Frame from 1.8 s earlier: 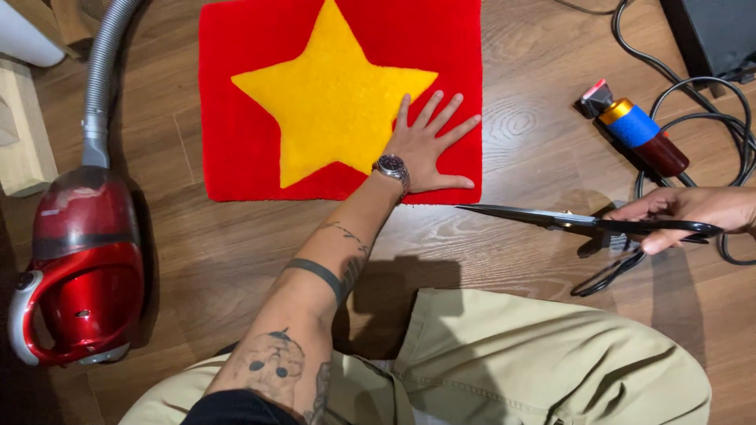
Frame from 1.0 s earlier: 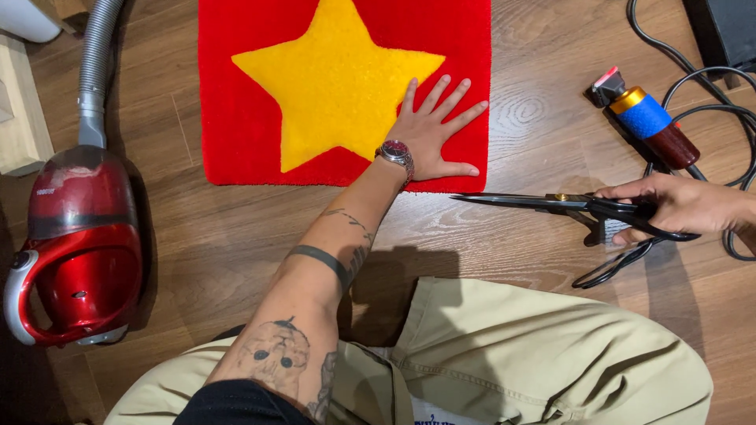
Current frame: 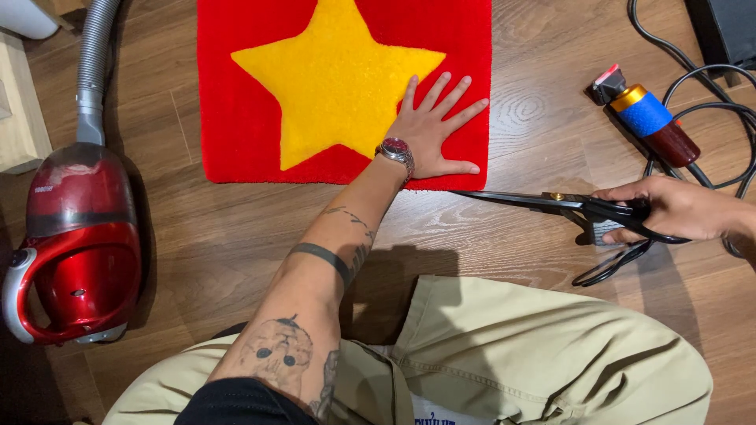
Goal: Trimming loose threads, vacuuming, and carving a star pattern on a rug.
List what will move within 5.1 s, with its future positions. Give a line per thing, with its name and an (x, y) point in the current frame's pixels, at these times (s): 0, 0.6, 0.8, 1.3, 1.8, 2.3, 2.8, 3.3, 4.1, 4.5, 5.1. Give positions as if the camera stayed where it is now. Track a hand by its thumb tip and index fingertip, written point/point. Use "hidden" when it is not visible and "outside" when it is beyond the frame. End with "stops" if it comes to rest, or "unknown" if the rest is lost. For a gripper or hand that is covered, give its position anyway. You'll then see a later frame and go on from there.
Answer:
large black-handled scissors: (571, 203) (572, 205) (566, 205) (562, 207) (557, 209) (551, 210) (544, 209) (540, 209) (538, 207) (535, 208) (529, 207)
right hand: (614, 243)/(587, 207) (618, 250)/(597, 212) (610, 249)/(588, 211) (602, 252)/(595, 210) (592, 257)/(587, 218) (583, 257)/(586, 234) (578, 255)/(576, 222) (570, 256)/(571, 233) (569, 258)/(566, 218) (569, 258)/(565, 219) (563, 255)/(555, 226)

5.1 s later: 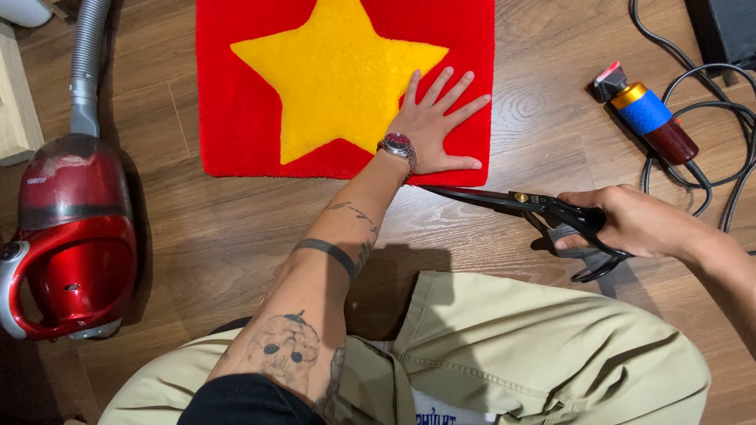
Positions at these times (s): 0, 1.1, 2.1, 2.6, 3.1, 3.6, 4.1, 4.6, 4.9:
left hand: (482, 171)/(487, 98) (429, 157)/(416, 83) (428, 157)/(416, 84) (429, 156)/(417, 84) (430, 157)/(416, 84) (430, 157)/(417, 84) (431, 157)/(419, 82) (432, 156)/(420, 82) (423, 134)/(417, 83)
right hand: (564, 251)/(556, 222) (567, 254)/(564, 229) (571, 237)/(557, 231) (576, 241)/(579, 243) (568, 237)/(560, 229) (570, 240)/(569, 237) (566, 237)/(557, 225) (566, 233)/(553, 220) (558, 234)/(542, 216)

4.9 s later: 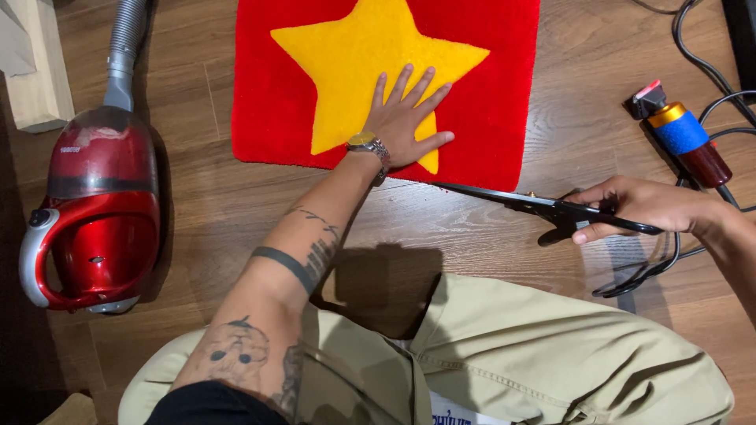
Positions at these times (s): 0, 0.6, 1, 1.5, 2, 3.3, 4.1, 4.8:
large black-handled scissors: (548, 204) (536, 205) (527, 203) (523, 201) (516, 200) (503, 199) (490, 196) (483, 198)
left hand: (449, 138)/(446, 87) (304, 104)/(270, 60) (266, 117)/(234, 77) (269, 118)/(234, 75) (272, 117)/(236, 77) (274, 117)/(239, 74) stops
right hand: (579, 245)/(562, 226) (574, 245)/(556, 225) (563, 242)/(547, 221) (556, 241)/(540, 221) (549, 239)/(533, 219) (536, 233)/(522, 219) (520, 231)/(506, 217) (515, 234)/(507, 222)

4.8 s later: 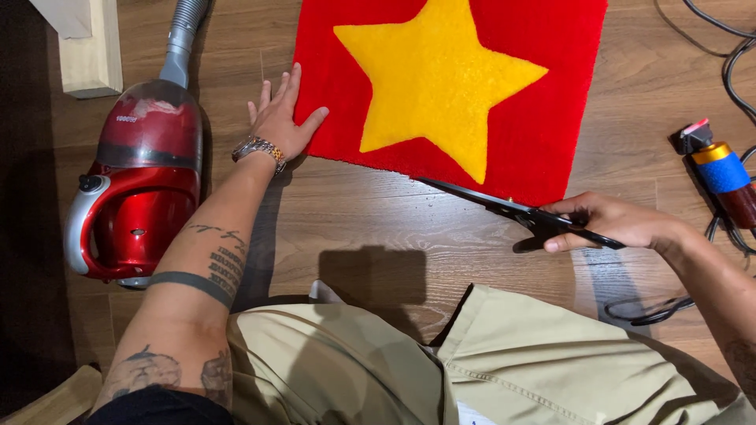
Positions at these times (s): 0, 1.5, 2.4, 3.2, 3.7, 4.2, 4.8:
red rug with yellow star: (438, 78) (438, 78) (440, 82) (439, 50) (437, 76) (400, 61) (414, 51)
large black-handled scissors: (520, 211) (506, 205) (585, 256) (615, 219) (625, 221) (569, 201) (561, 219)
left hand: (325, 110)/(296, 66) (329, 111)/(301, 68) (358, 132)/(345, 77) (395, 143)/(367, 116) (411, 174)/(397, 114) (435, 147)/(397, 113) (474, 155)/(469, 116)
right hand: (552, 250)/(541, 238) (538, 242)/(525, 227) (627, 308)/(608, 278) (632, 277)/(632, 247) (630, 261)/(633, 263) (558, 225)/(556, 244) (547, 261)/(540, 260)

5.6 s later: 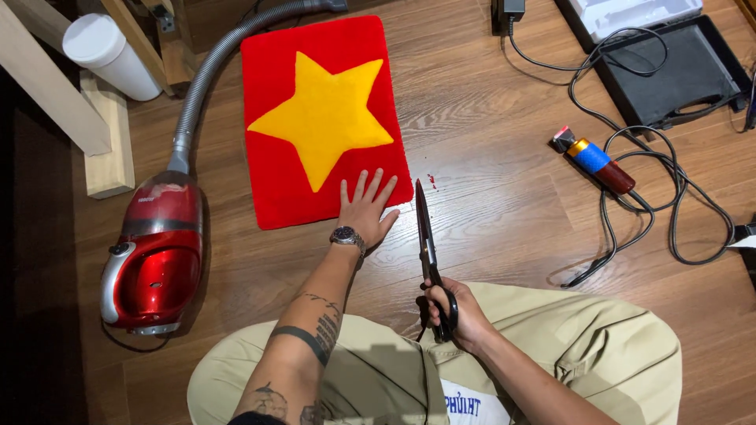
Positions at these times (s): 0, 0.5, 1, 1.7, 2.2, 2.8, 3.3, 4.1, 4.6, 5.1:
red rug with yellow star: (325, 117) (315, 103) (318, 97) stops
large black-handled scissors: (429, 260) (418, 245) (416, 237) (418, 234) (417, 230) (418, 225) (416, 223) (412, 208) (413, 200) (409, 186)
left hand: (398, 210)/(390, 178) (396, 185)/(389, 161) (394, 180)/(390, 159) unknown
right hand: (429, 291)/(424, 288) (422, 285)/(417, 283) (419, 279)/(418, 283) (415, 271)/(421, 279) (414, 264)/(421, 275) (412, 259)/(421, 270) (411, 255)/(420, 266) (407, 242)/(420, 252) (407, 230)/(421, 240) (403, 215)/(417, 226)

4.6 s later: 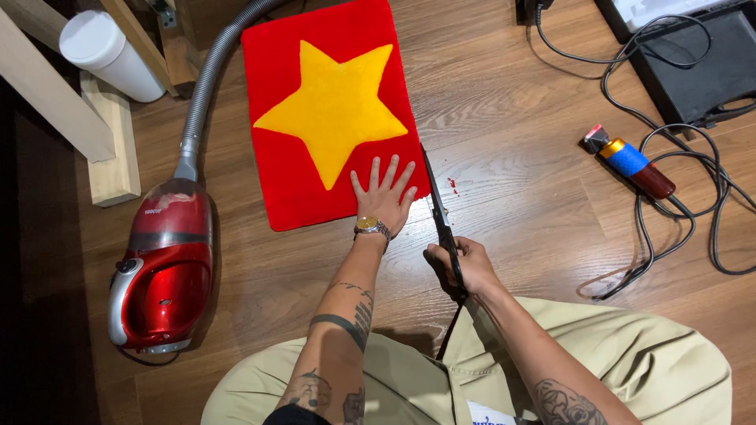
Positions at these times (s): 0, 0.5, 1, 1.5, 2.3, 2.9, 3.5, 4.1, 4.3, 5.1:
large black-handled scissors: (443, 223) (438, 206) (459, 199) (483, 227) (537, 182) (520, 184) stops
electric clipper with blue band: (630, 161) (630, 161) (630, 161) (630, 161) (630, 161) (630, 161) (656, 149) (482, 94) (456, 122) (455, 145)
right hand: (431, 247)/(445, 257) (426, 230)/(441, 241) (451, 217)/(460, 236) (481, 247)/(481, 268) (523, 233)/(546, 219) (571, 184)/(572, 189) (677, 146)/(664, 152) (507, 70)/(484, 97) (459, 107)/(456, 128) (442, 154)/(452, 153)

